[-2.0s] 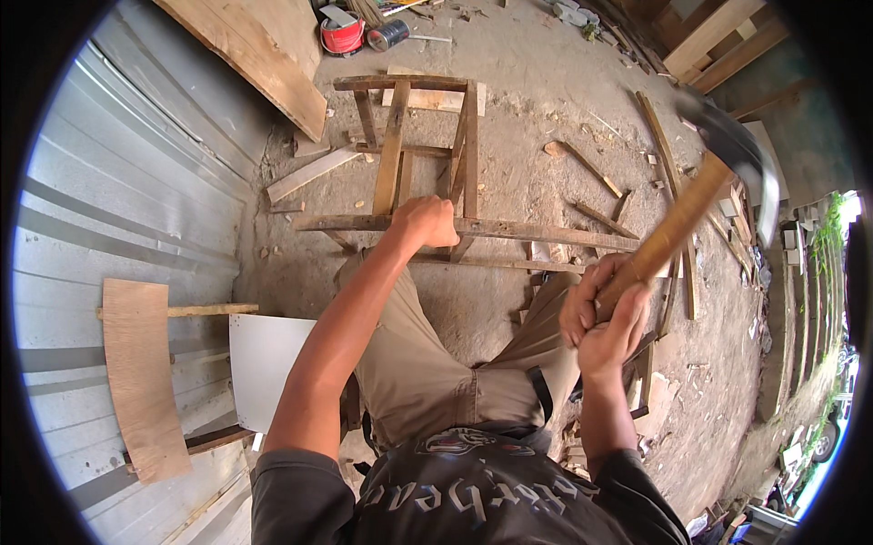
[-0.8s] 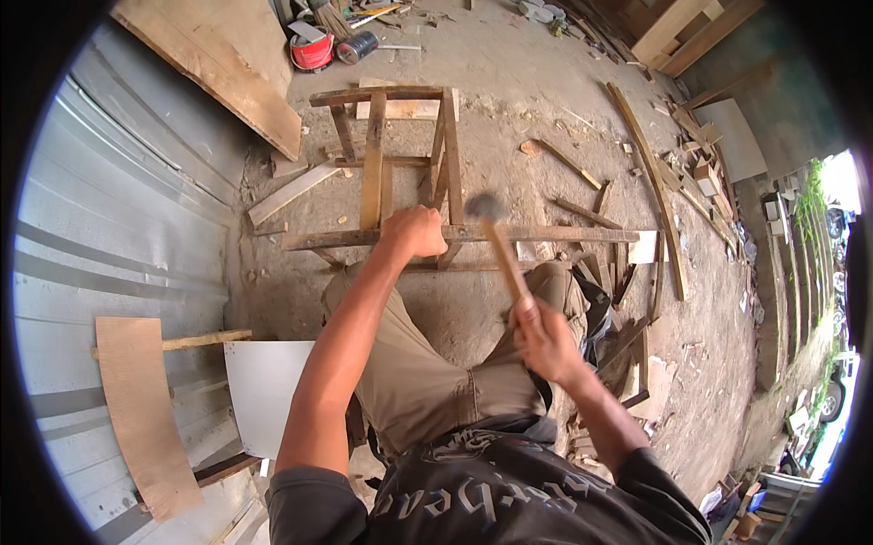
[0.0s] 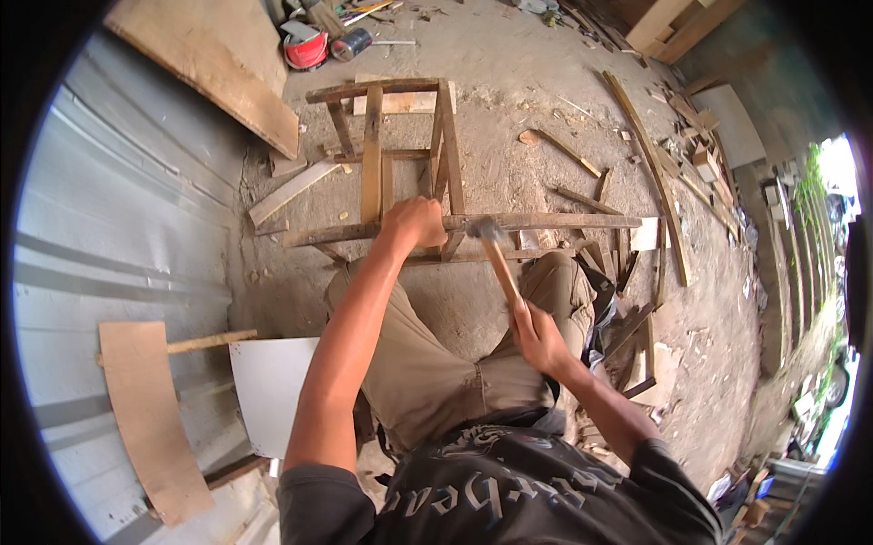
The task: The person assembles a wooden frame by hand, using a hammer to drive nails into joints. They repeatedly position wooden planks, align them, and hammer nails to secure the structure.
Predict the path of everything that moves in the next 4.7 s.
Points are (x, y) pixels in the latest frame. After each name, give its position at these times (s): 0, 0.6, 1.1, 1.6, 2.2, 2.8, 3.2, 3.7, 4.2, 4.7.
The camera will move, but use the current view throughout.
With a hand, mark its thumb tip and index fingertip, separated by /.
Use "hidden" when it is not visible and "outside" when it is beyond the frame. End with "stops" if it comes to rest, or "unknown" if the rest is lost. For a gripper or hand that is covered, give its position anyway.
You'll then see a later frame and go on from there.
claw hammer with wooden handle: (503, 272) (509, 312) (652, 275) (561, 291) hidden hidden hidden hidden hidden hidden
wooden chair frame: (409, 174) (407, 174) (421, 177) (437, 186) (499, 166) (494, 169) (451, 197) (464, 191) (454, 196) (452, 196)
left hand: (425, 232)/(428, 226) (428, 241)/(414, 223) (460, 245)/(416, 236) (442, 196)/(403, 190) (330, 132)/(373, 150) (354, 174)/(392, 172) (319, 217)/(356, 217) (393, 128)/(397, 159) (378, 137)/(382, 172) (379, 136)/(381, 169)
right hand: (517, 303)/(512, 319) (518, 347)/(508, 372) (626, 297)/(619, 300) (534, 302)/(557, 292) (560, 198)/(556, 204) (553, 207)/(553, 208) (510, 269)/(509, 258) (532, 162)/(537, 165) (529, 156)/(521, 181) (504, 133)/(532, 109)

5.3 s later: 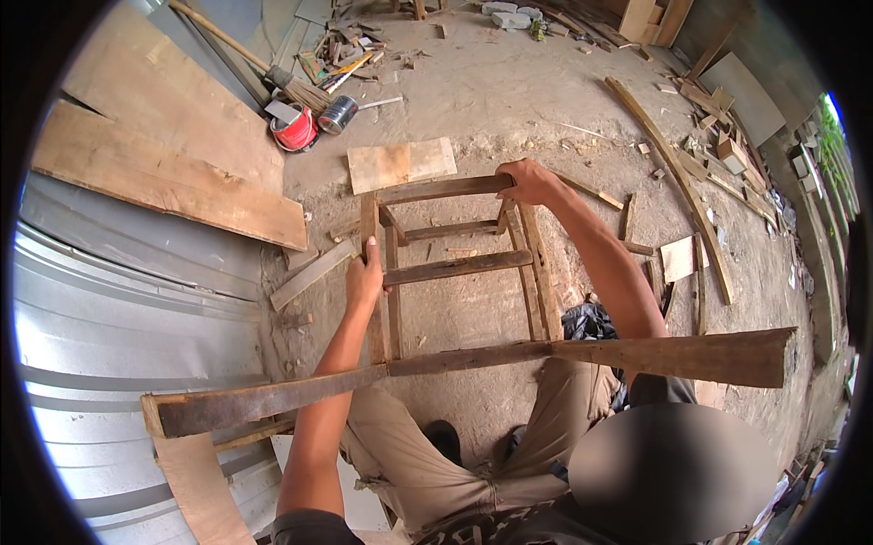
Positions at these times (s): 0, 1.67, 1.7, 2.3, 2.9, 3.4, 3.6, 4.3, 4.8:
claw hammer with wooden handle: hidden hidden hidden hidden hidden (592, 355) (600, 339) (548, 245) (525, 236)
wooden chair frame: (460, 286) (481, 207) (481, 210) (413, 286) stops
left hand: (372, 238)/(381, 271) (400, 234)/(405, 243) (393, 227)/(401, 239) (333, 233)/(332, 241) (459, 237)/(450, 201) (480, 226)/(469, 212) (483, 233)/(467, 216) (459, 228)/(459, 225) (463, 228)/(465, 224)
right hand: (499, 196)/(499, 176) (452, 154)/(465, 161) (454, 160)/(467, 163) (507, 271)/(508, 277) (563, 358)/(573, 346) (580, 360)/(591, 360) (595, 343)/(601, 348) (553, 284)/(555, 292) (542, 261)/(552, 264)

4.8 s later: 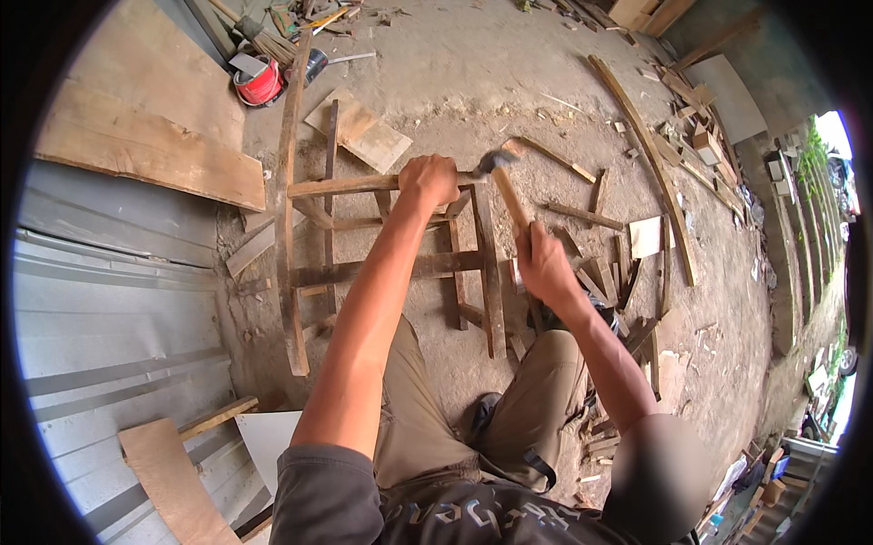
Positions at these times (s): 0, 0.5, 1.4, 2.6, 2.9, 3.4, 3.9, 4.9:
claw hammer with wooden handle: (511, 202) (512, 196) (546, 333) stops
wooden chair frame: (385, 252) (383, 246) (387, 286) (414, 216) (402, 227) (429, 225) (447, 223) (447, 227)
left hand: (438, 189)/(439, 185) (442, 184)/(440, 178) (412, 220)/(411, 193) (325, 265)/(328, 243) (288, 277)/(282, 257) (436, 304)/(431, 285) (422, 303)/(419, 292) (456, 305)/(447, 274)
right hand: (523, 229)/(533, 232) (521, 225)/(530, 230) (479, 300)/(478, 298) (492, 274)/(501, 262) (477, 307)/(490, 280) (550, 260)/(511, 257) (534, 296)/(499, 284) (484, 255)/(476, 260)

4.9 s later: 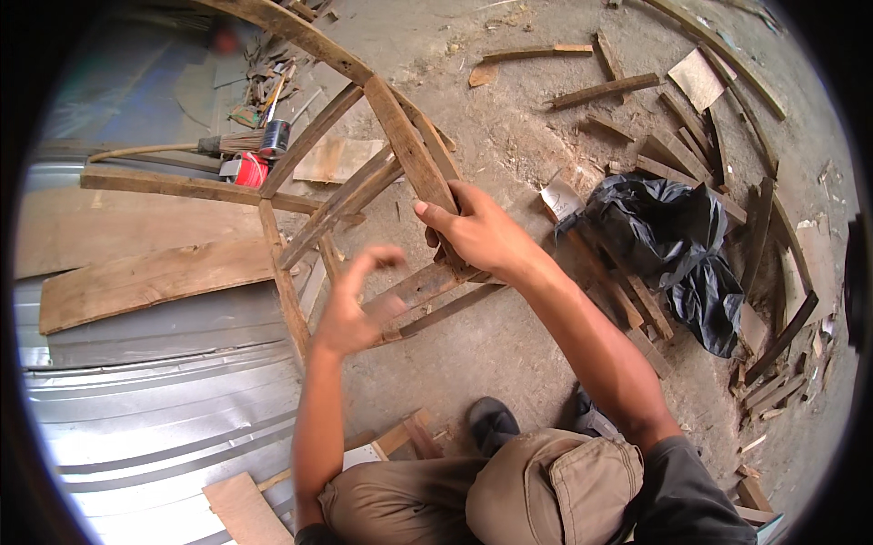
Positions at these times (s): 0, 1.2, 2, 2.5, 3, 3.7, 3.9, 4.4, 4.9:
wooden chair frame: (348, 204) (354, 212) (349, 221) (359, 223) (360, 222) (367, 217) (368, 221) (363, 207) (358, 215)
left hand: (414, 289)/(393, 255) (280, 253)/(307, 263) (285, 249)/(307, 267) (300, 252)/(318, 269) (298, 249)/(314, 268) (306, 246)/(326, 265) (300, 247)/(321, 268) (298, 238)/(322, 260) (288, 243)/(313, 256)
right hand: (417, 207)/(431, 219) (400, 146)/(425, 153) (384, 156)/(409, 99) (409, 138)/(410, 92) (416, 137)/(419, 91) (424, 133)/(446, 134) (431, 139)/(453, 141) (425, 128)/(442, 129) (397, 139)/(441, 162)

